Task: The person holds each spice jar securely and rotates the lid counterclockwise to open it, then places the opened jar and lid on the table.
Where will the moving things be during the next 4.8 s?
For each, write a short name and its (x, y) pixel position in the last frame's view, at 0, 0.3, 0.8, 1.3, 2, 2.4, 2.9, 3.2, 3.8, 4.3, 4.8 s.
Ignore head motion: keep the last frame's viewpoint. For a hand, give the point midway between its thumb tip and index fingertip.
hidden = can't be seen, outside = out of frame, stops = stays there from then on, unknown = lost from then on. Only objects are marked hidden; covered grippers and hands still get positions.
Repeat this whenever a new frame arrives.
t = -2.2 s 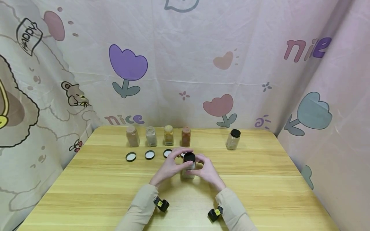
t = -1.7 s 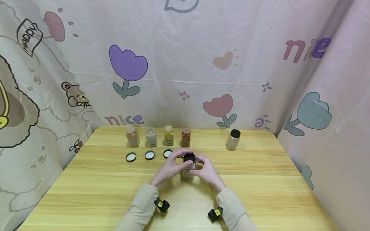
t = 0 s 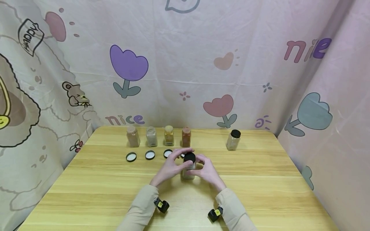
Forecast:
glass jar of white seasoning: (189, 169) (189, 169) (189, 169) (189, 169) (189, 169) (189, 168) (189, 168) (190, 167) (191, 166) (198, 159) (203, 150)
black lid of the white seasoning jar: (190, 157) (190, 157) (190, 157) (190, 158) (190, 158) (189, 156) (187, 155) (184, 153) (182, 152) (186, 156) (192, 162)
left hand: (189, 157) (189, 157) (188, 156) (190, 159) (191, 158) (190, 157) (187, 156) (183, 152) (180, 152) (183, 157) (190, 165)
right hand: (184, 168) (184, 168) (184, 168) (184, 168) (184, 168) (184, 168) (184, 167) (185, 167) (185, 166) (193, 159) (198, 151)

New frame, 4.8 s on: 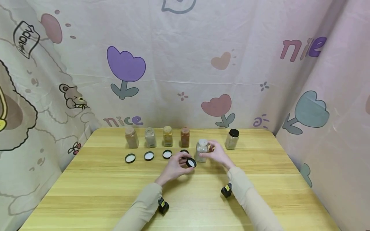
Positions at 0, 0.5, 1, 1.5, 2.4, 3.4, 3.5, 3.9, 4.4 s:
glass jar of white seasoning: (202, 150) (203, 143) (203, 139) stops
black lid of the white seasoning jar: (191, 162) (199, 161) (202, 157) (202, 154) stops
left hand: (189, 165) (197, 163) (199, 158) (198, 155) (195, 154) (183, 155) (183, 156) stops
right hand: (197, 151) (198, 144) (199, 140) (199, 136) (205, 133) (233, 135) (233, 135) (228, 137) (225, 142)

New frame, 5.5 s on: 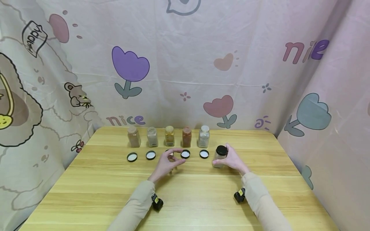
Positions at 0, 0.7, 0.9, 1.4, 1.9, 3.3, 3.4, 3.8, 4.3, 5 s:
glass jar of beige spice: (220, 158) (202, 162) (196, 163) (190, 165) stops
black lid of the beige spice jar: (222, 150) (203, 154) (197, 154) (191, 155) stops
left hand: (180, 157) (180, 156) (181, 156) (187, 157) stops
right hand: (214, 158) (195, 163) (190, 163) (182, 163) (182, 162) (185, 166) stops

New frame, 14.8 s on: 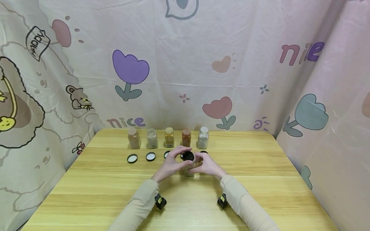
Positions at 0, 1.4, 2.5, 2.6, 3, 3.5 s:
glass jar of beige spice: (190, 167) (208, 165) (220, 154) (221, 153) (223, 145) (224, 141)
black lid of the beige spice jar: (188, 156) (194, 165) (205, 169) (207, 168) (215, 164) (219, 162)
left hand: (188, 157) (193, 167) (204, 172) (206, 170) (214, 166) (218, 163)
right hand: (186, 170) (203, 167) (216, 156) (217, 153) (220, 145) (221, 141)

